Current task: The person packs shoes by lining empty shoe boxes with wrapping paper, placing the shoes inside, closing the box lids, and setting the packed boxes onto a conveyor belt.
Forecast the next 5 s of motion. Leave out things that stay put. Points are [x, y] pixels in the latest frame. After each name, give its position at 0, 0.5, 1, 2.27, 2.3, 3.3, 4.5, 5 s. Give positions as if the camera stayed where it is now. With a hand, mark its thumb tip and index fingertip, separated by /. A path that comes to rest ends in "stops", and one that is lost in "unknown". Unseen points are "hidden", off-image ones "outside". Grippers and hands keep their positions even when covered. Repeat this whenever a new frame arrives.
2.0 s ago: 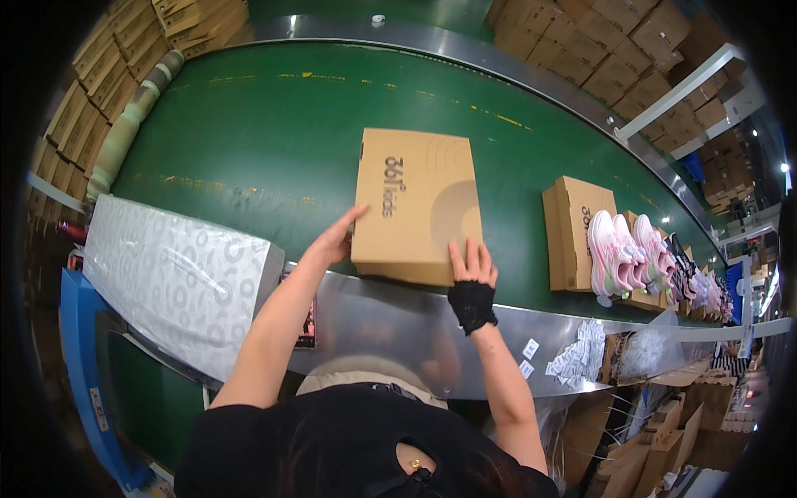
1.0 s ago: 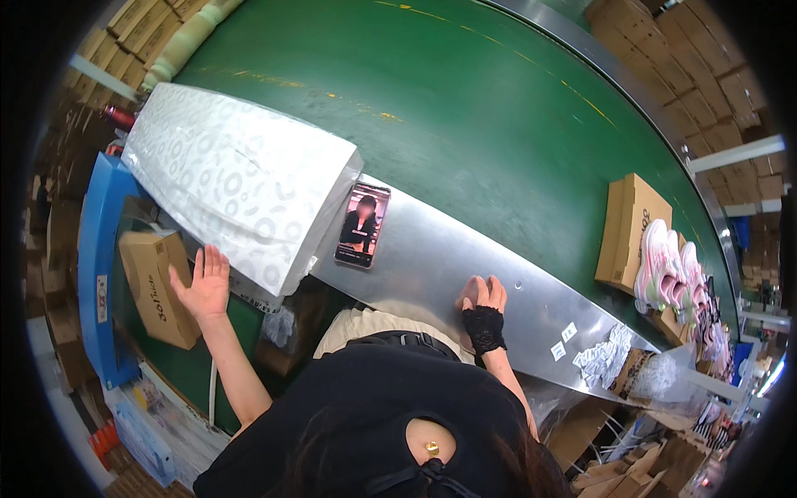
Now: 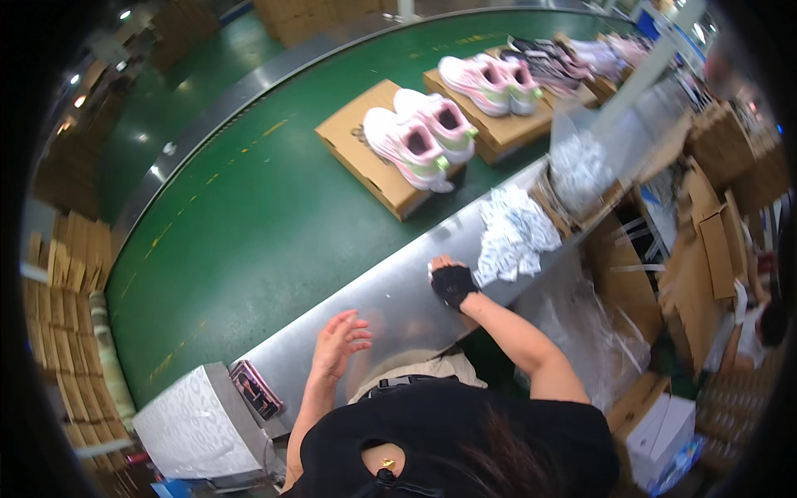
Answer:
brown cardboard shoe box: [374, 147] [374, 147] [374, 147] [340, 188] [348, 181] [330, 220] [262, 246] [262, 246]
pink and white sneaker: [405, 147] [403, 142] [392, 164] [365, 352] stops
pink and white sneaker: [436, 122] [437, 113] [415, 138] [346, 311] stops
patterned white wrapping paper sheet: hidden hidden hidden hidden hidden [205, 414] [304, 247] [353, 210]
small white desiccant packet: [432, 268] [359, 318] [340, 336] [336, 248] [336, 246] [324, 272] hidden hidden
left hand: [346, 315]/[354, 310] [347, 310]/[356, 304] [334, 318]/[339, 313] [342, 238]/[327, 230] [341, 244]/[325, 237] [219, 418]/[211, 420] [288, 271]/[262, 251] [248, 301]/[256, 320]
right hand: [434, 271]/[435, 270] [424, 179]/[422, 150] [406, 155]/[415, 143] [415, 187]/[414, 163] [423, 176]/[424, 156] [331, 282]/[324, 264] [417, 143]/[417, 139] [470, 220]/[484, 201]

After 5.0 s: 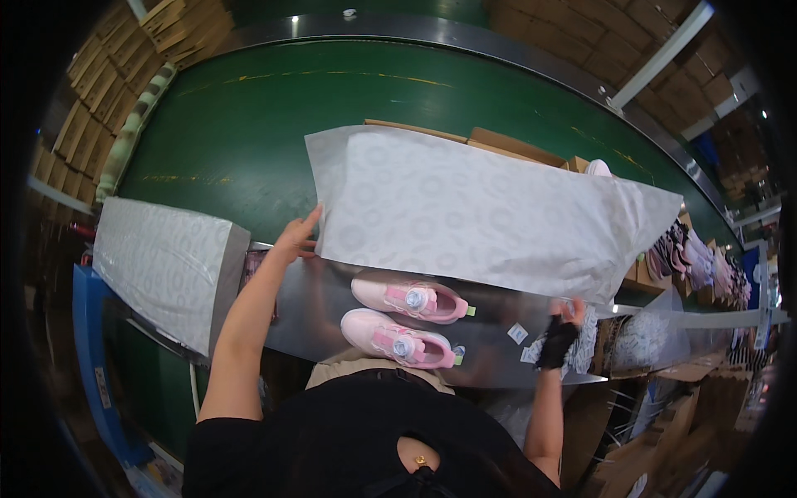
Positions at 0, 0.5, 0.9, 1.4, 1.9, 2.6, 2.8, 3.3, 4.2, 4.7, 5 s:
pink and white sneaker: [396, 340] [373, 305] [404, 198] hidden hidden hidden hidden hidden hidden hidden hidden
pink and white sneaker: [408, 296] [408, 296] [408, 296] [408, 296] [407, 296] [351, 182] [376, 186] [272, 182] [355, 370] [275, 214] [377, 181]
patterned white wrapping paper sheet: [479, 218] [503, 221] [483, 202] [439, 199] [418, 197] [357, 182] [357, 182] [357, 182] [357, 182] [360, 180] [336, 171]
left hand: [319, 206]/[303, 224] [355, 212]/[359, 213] [352, 188]/[353, 180] [369, 211]/[370, 189] [387, 251]/[388, 210] [343, 204]/[339, 192] [373, 178]/[377, 188] [270, 187]/[274, 183] [325, 398]/[331, 351] [248, 214]/[272, 207] [399, 191]/[402, 202]
right hand: [556, 305]/[573, 299] [409, 347]/[423, 338] [406, 213]/[421, 230] [485, 280]/[497, 266] [443, 327]/[445, 313] [430, 293]/[431, 273] [430, 325]/[431, 310] [419, 326]/[417, 307] [340, 268]/[346, 232] [429, 194]/[432, 186] [395, 304]/[405, 275]

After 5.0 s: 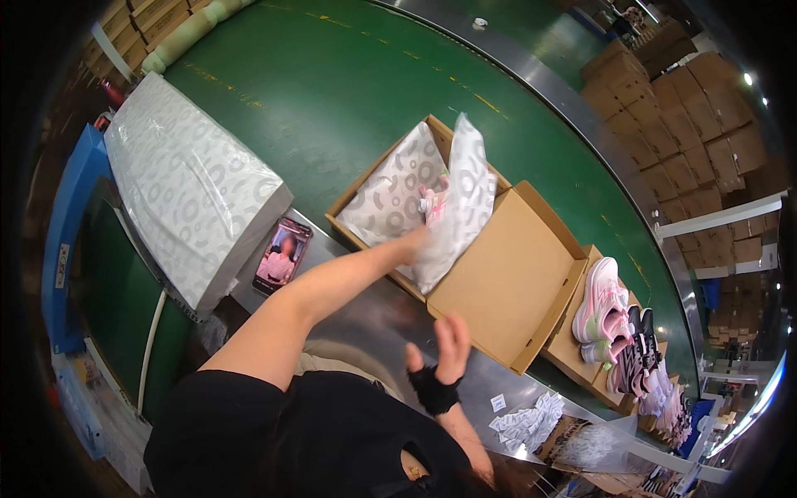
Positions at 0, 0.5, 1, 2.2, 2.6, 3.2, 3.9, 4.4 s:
brown cardboard shoe box: [467, 243] [480, 208] [436, 200] [90, 228] stops
brown cardboard shoe box: [579, 336] [579, 336] [579, 336] [579, 336] [579, 336] [579, 336] [567, 299] [527, 277]
pink and white sneaker: [596, 301] [596, 301] [596, 301] [596, 301] [596, 301] [554, 305] [389, 369] [380, 361]
pink and white sneaker: [613, 330] [613, 330] [613, 330] [613, 330] [613, 330] [569, 321] [420, 336] [411, 329]
left hand: [451, 226]/[444, 234] [354, 164]/[366, 174] [381, 196]/[389, 209] outside unknown
right hand: [416, 340]/[441, 321] [474, 291]/[498, 274] [453, 280]/[451, 247] outside [534, 350]/[556, 330] [565, 324]/[571, 316] [510, 323]/[531, 302] [566, 367]/[571, 359]

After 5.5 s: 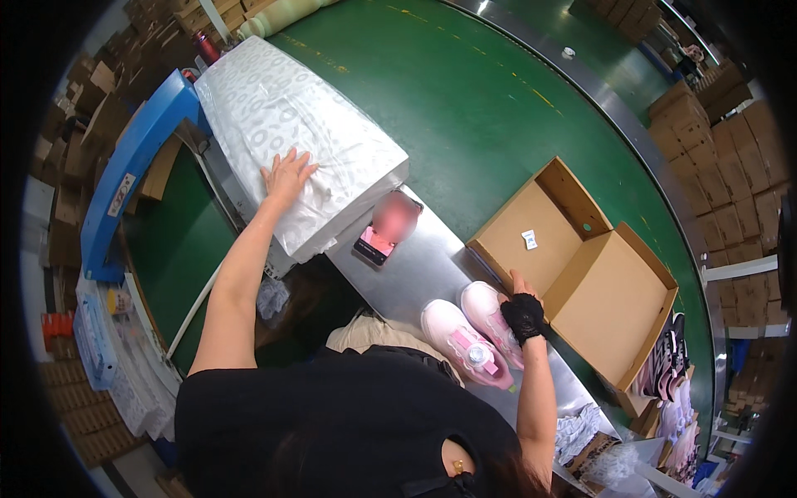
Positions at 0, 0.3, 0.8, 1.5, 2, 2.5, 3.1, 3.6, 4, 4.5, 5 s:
brown cardboard shoe box: [575, 268] [573, 269] [592, 216] [592, 216] [592, 216] [592, 216] [592, 216] [592, 216] [592, 216] [592, 216] [574, 214]
pink and white sneaker: [466, 344] [466, 344] [466, 344] [466, 344] [450, 334] [583, 197] [506, 237] hidden hidden hidden hidden
pink and white sneaker: [491, 317] [491, 317] [491, 317] [491, 317] [491, 317] [491, 317] [491, 317] [489, 323] [498, 281] [535, 193] [536, 190]
patterned white wrapping paper sheet: [299, 137] [298, 141] [579, 189] [609, 280] [620, 265] [608, 230] [588, 216] [568, 237] [575, 225] stops
left hand: [313, 167]/[302, 157] [271, 113]/[268, 119] [673, 231]/[663, 226] [465, 183]/[442, 151] [495, 209]/[488, 209] [476, 160]/[462, 161] [525, 201]/[531, 195] [500, 251]/[522, 219] [481, 301]/[509, 262] [532, 205]/[524, 193] [492, 172]/[496, 179]
right hand: [502, 297]/[514, 272] [499, 297]/[510, 271] [575, 311]/[595, 276] [641, 397]/[638, 393] [460, 372]/[474, 354] [586, 212]/[574, 214] [513, 246]/[524, 237] [520, 356]/[531, 352] [516, 315]/[525, 308] [512, 319]/[522, 310] [537, 292]/[557, 284]

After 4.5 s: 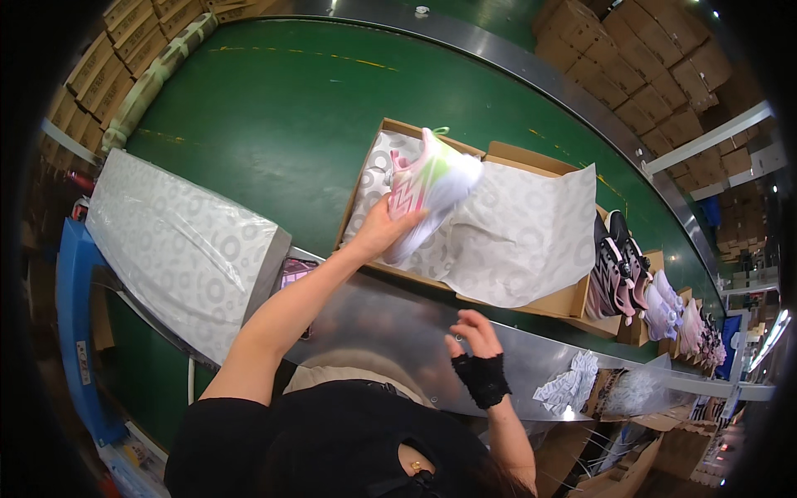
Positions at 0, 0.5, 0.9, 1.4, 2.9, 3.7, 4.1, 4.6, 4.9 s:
brown cardboard shoe box: [467, 222] [474, 203] [416, 204] [306, 183] [115, 386] stops
brown cardboard shoe box: [604, 317] [604, 317] [604, 317] [604, 317] [604, 317] [556, 242] [549, 239] [521, 249] [520, 241]
black and pink sneaker: [606, 268] [606, 268] [606, 268] [606, 268] [586, 278] [420, 371] stops
black and pink sneaker: [629, 258] [629, 258] [629, 258] [629, 258] [612, 272] [454, 333] stops
left hand: [424, 214]/[415, 199] [371, 195]/[380, 195] [370, 213]/[363, 218] [217, 247]/[240, 235] [320, 351]/[324, 338] [485, 340]/[467, 315] [520, 333]/[523, 292] [438, 289]/[418, 272] [429, 305]/[423, 273]
right hand: [451, 340]/[457, 328] [472, 289]/[489, 273] [450, 290]/[440, 253] [439, 289]/[445, 256] [597, 289]/[604, 281] [511, 333]/[513, 311] [578, 313]/[595, 294] [532, 376]/[542, 374] [541, 379]/[547, 379]

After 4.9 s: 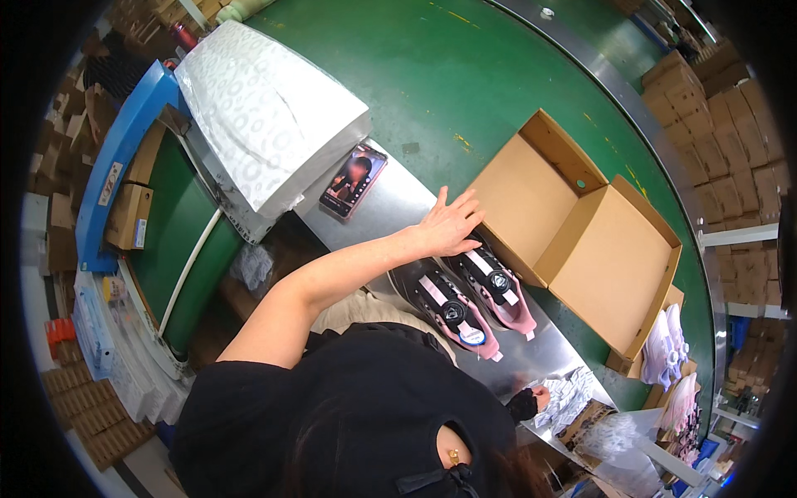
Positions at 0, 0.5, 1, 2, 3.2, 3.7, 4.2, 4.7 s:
brown cardboard shoe box: [575, 230] [568, 224] [555, 213] [548, 207] [540, 211] stops
black and pink sneaker: [445, 309] [445, 309] [445, 309] [445, 309] [445, 309] [427, 260] [588, 221] [461, 193]
patterned white wrapping paper sheet: hidden hidden hidden [269, 68] [562, 221] [576, 204] [534, 172] [556, 167]
small white desiccant packet: [539, 391] [501, 202] [482, 168] [482, 168] hidden hidden hidden hidden
left hand: [474, 244]/[480, 212] [462, 241]/[469, 203] [353, 140]/[351, 119] [233, 0]/outside [445, 109]/[432, 121] [456, 136]/[444, 141] [426, 93]/[413, 96] [510, 136]/[513, 129]
right hand: [539, 384]/[543, 386] [566, 292]/[581, 291] [511, 255]/[525, 236] [463, 239]/[481, 205] [607, 356]/[601, 358] [456, 323]/[467, 319] [588, 238]/[577, 247] [456, 182]/[462, 169]

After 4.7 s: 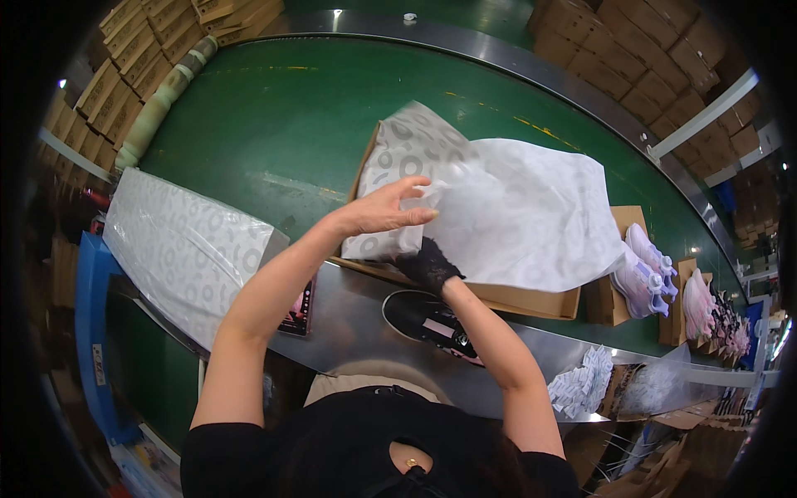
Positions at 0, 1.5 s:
black and pink sneaker: [432, 326] [383, 323]
patterned white wrapping paper sheet: [479, 205] [417, 217]
left hand: [419, 197]/[420, 184] [364, 356]/[337, 303]
right hand: [390, 258]/[392, 239] [417, 239]/[414, 216]

